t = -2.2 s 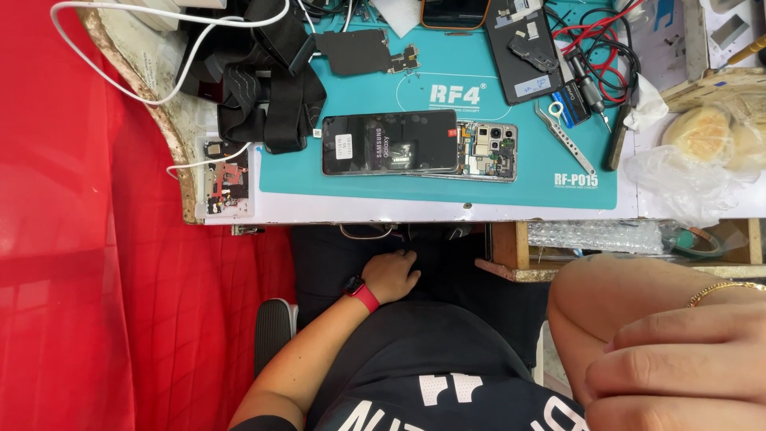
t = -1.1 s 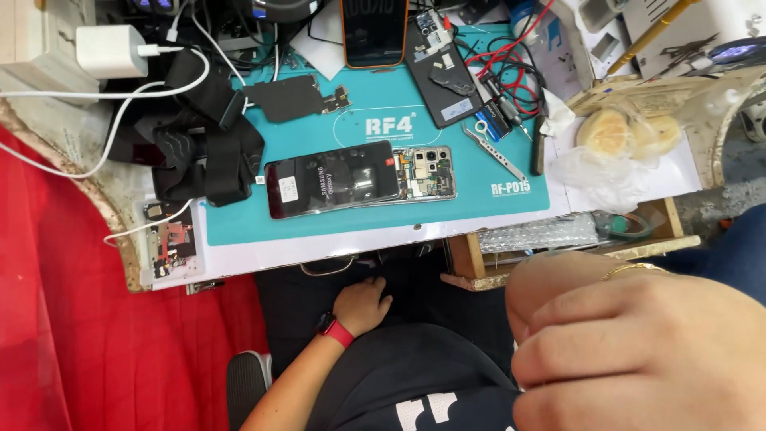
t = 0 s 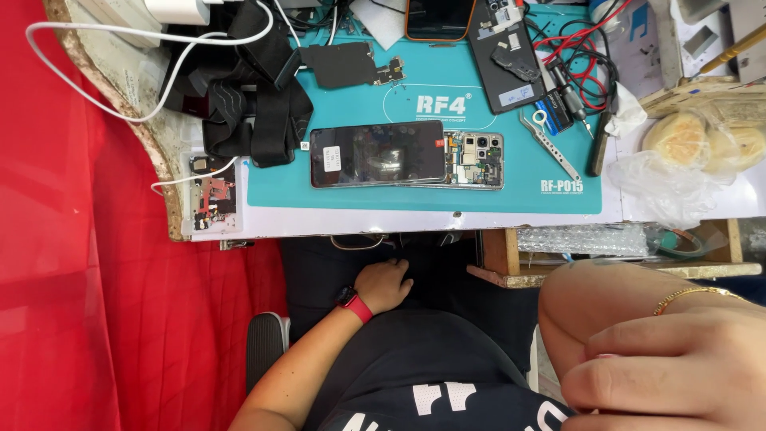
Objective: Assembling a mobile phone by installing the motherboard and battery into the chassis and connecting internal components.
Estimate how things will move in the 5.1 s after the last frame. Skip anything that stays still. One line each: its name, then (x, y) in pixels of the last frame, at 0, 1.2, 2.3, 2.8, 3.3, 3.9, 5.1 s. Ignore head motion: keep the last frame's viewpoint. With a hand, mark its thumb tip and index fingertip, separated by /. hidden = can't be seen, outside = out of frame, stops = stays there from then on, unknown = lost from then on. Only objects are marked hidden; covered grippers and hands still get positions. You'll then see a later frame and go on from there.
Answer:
small pink device with black top: hidden (474, 144) (546, 263) (531, 250) stops
left hand: (411, 280)/(402, 274) (387, 272)/(389, 241) (355, 202)/(335, 118) (357, 199)/(345, 123) stops
right hand: (577, 388)/(586, 401) (438, 188)/(448, 142) (534, 278)/(529, 253) (520, 227)/(516, 199) (414, 194)/(392, 147) (461, 166)/(442, 156) (473, 171)/(440, 169)

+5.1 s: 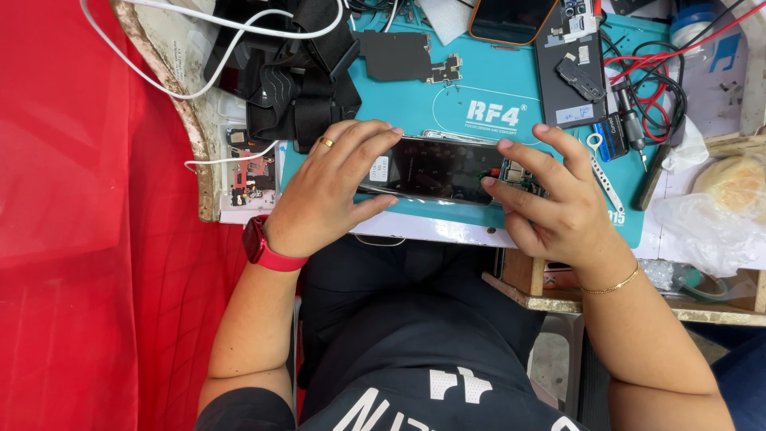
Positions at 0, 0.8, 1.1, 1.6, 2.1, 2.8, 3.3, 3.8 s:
left hand: (394, 200)/(397, 131) (395, 200)/(398, 131) (395, 200)/(398, 132) (395, 199)/(398, 132) (395, 203)/(385, 123) stops
right hand: (522, 194)/(487, 187) (527, 177)/(498, 167) (528, 177)/(496, 170) (538, 175)/(504, 166) (503, 190)/(514, 148) (509, 186)/(514, 149) (509, 188)/(501, 170) (502, 195)/(482, 172)

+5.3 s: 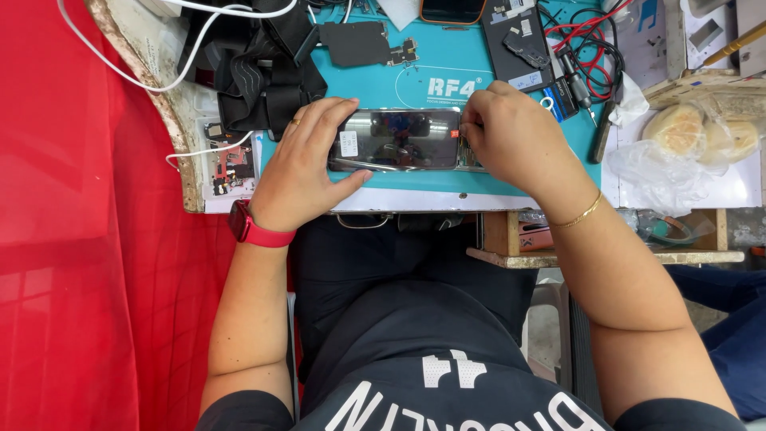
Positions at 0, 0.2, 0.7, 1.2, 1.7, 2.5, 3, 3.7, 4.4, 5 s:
phone display assembly with silver frame: (393, 139) (392, 139) (393, 138) (396, 139) (395, 140) (400, 146) (420, 168) (443, 170) (564, 25) (577, 4)
left hand: (367, 173)/(357, 103) (367, 173)/(357, 103) (373, 178)/(360, 104) (372, 173)/(360, 106) (371, 174)/(361, 106) (368, 169)/(361, 117) (353, 198)/(348, 144) (462, 170)/(442, 121) (424, 113)/(416, 83) (435, 170)/(439, 112)
right hand: (473, 123)/(474, 128) (474, 125)/(476, 130) (479, 144)/(469, 143) (468, 142)/(462, 135) (471, 136)/(469, 141) (437, 142)/(430, 114) (456, 223)/(441, 218) (505, 194)/(489, 168) (590, 38)/(606, 16) (559, 76)/(594, 38)

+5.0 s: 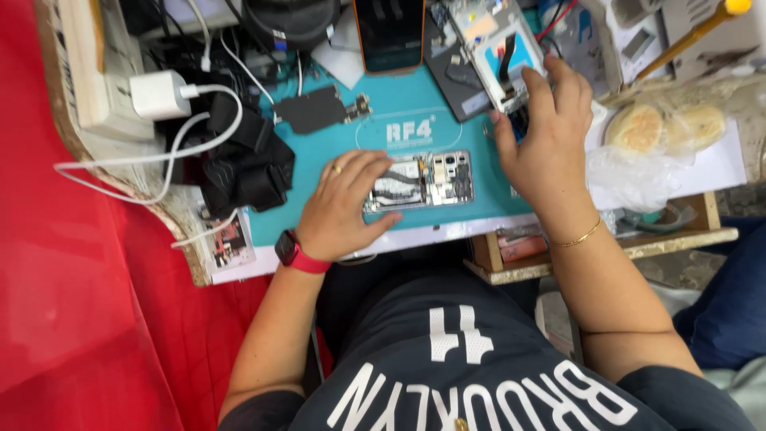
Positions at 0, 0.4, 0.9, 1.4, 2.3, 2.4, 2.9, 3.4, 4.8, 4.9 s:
phone display assembly with silver frame: (498, 50) (501, 72) stops
open phone chassis with motherboard: (416, 181) (411, 182) (411, 182) (411, 182) (411, 182) (411, 182) (411, 182) (419, 180) (364, 167) (368, 166)
black precision screwdriver: (535, 110) (535, 110) (535, 110) (535, 110) (535, 110) (535, 110) (535, 110) (535, 110) (578, 131) (587, 133)
left hand: (400, 215)/(393, 163) (360, 191)/(362, 150) (298, 174)/(291, 144) (304, 173)/(299, 144) (306, 174)/(305, 145) (306, 174)/(305, 145) (308, 176)/(306, 146) (419, 207)/(419, 154) (331, 175)/(340, 176) (340, 178)/(342, 173)
right hand: (496, 115)/(520, 78) (442, 205)/(434, 201) (431, 193)/(428, 187) (438, 187)/(435, 189) (434, 187)/(433, 185) (434, 187)/(432, 186) (434, 202)/(429, 200) (475, 180)/(470, 177) (590, 145)/(598, 141) (595, 153)/(604, 148)

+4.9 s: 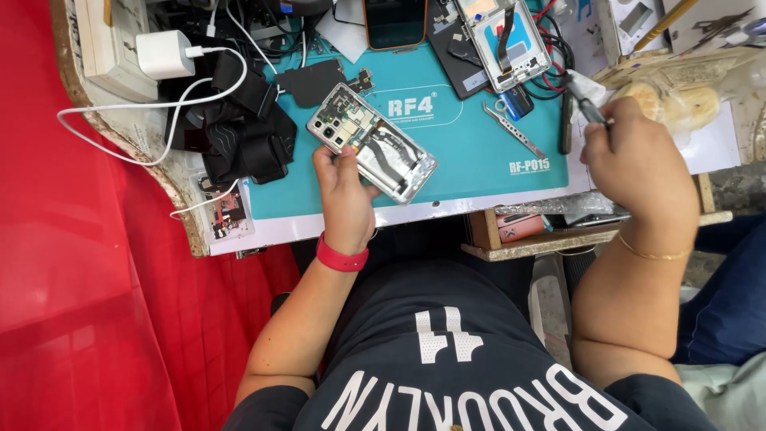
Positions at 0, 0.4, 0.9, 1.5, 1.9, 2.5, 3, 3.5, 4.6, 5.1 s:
open phone chassis with motherboard: (371, 142) (388, 160) (392, 169) stops
black precision screwdriver: (588, 107) (573, 115) (486, 132) (474, 150) (451, 158) (461, 147) (462, 149) (464, 151) (459, 167) (460, 163)
left hand: (343, 149)/(345, 146) (371, 177)/(338, 156) (380, 201)/(328, 157) (393, 205)/(356, 145) (413, 197)/(391, 145) (413, 198)/(390, 146) (413, 198)/(390, 146) (420, 191)/(399, 150) (403, 166)/(400, 169) (402, 166)/(399, 168)
right hand: (596, 126)/(604, 122) (562, 143)/(554, 133) (470, 148)/(504, 98) (457, 160)/(472, 135) (438, 165)/(443, 153) (449, 160)/(465, 136) (455, 161)/(467, 137) (456, 162)/(467, 136) (450, 169)/(468, 150) (443, 171)/(452, 159)

